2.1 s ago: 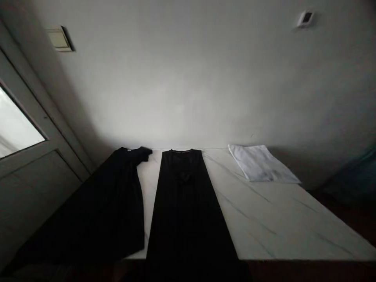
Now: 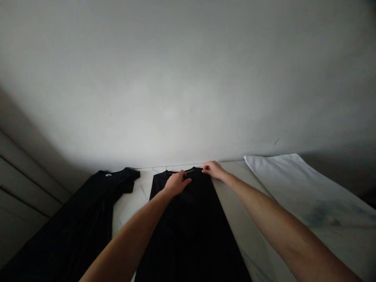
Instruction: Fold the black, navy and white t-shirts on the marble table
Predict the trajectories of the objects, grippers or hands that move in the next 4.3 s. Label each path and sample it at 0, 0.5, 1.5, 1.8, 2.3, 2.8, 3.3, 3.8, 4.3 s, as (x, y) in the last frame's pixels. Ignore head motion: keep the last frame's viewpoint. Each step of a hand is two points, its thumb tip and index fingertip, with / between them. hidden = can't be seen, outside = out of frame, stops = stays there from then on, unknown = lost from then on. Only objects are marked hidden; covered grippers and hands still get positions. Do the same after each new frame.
black t-shirt with brown inner collar: (188, 227) (190, 223) (191, 243) (191, 242) (188, 235) (187, 237) (188, 241) stops
left hand: (187, 178)/(185, 176) (160, 172)/(160, 173) unknown
right hand: (202, 171)/(203, 171) (204, 168)/(206, 171) (194, 222)/(191, 206) (199, 218)/(193, 204) (194, 213)/(192, 200) (190, 216)/(190, 200) (197, 217)/(193, 200) (191, 217)/(190, 211) (191, 216)/(189, 215)

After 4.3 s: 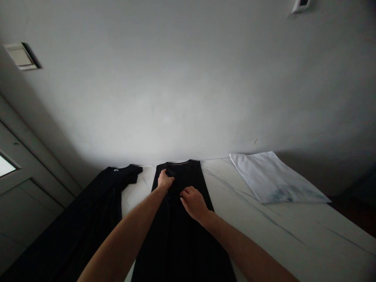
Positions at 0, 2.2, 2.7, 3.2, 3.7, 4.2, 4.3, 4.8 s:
black t-shirt with brown inner collar: (182, 225) (185, 246) (179, 262) outside (180, 209) (182, 206) (183, 209) (183, 217)

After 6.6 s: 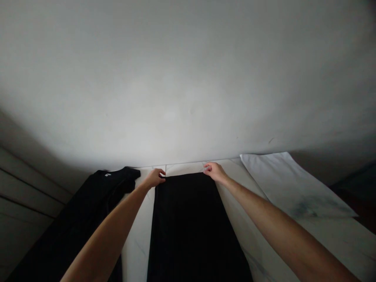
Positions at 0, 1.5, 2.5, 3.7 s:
black t-shirt with brown inner collar: (193, 227) (192, 228) (192, 228) (194, 243)
left hand: (163, 180)/(165, 176) (189, 230)/(186, 209) outside/(154, 254) (212, 187)/(214, 188)
right hand: (204, 172)/(204, 168) (198, 237)/(195, 211) (247, 273)/(242, 267) outside

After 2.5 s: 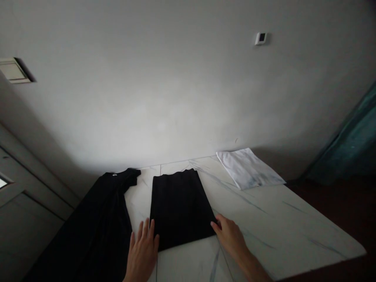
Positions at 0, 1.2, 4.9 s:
black t-shirt with brown inner collar: (180, 208) (183, 217) (184, 211)
left hand: (155, 235)/(154, 220) (196, 176)/(197, 178) (161, 179)/(160, 179)
right hand: (214, 222)/(213, 221) (215, 234)/(213, 234) (189, 172)/(190, 173)

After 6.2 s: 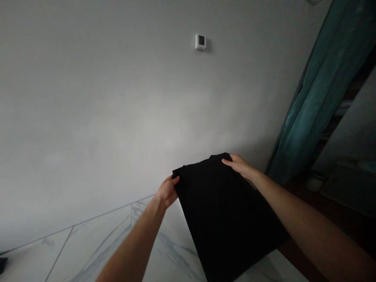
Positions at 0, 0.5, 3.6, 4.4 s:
black t-shirt with brown inner collar: (228, 215) (215, 220) (216, 212) (216, 212)
navy t-shirt with white neck label: (3, 265) hidden outside outside
left hand: (182, 178)/(183, 175) (176, 186)/(176, 182) unknown
right hand: (220, 161)/(219, 161) (216, 175)/(216, 170) (180, 224)/(173, 215) (150, 206)/(152, 205)

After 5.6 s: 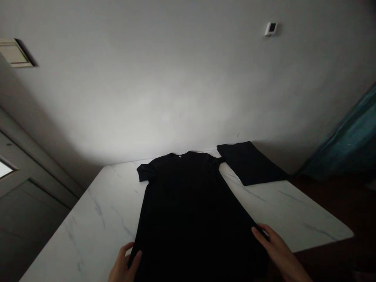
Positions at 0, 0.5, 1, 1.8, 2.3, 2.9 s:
navy t-shirt with white neck label: (193, 219) (191, 210) (189, 200) (177, 189) (183, 196) (179, 196)

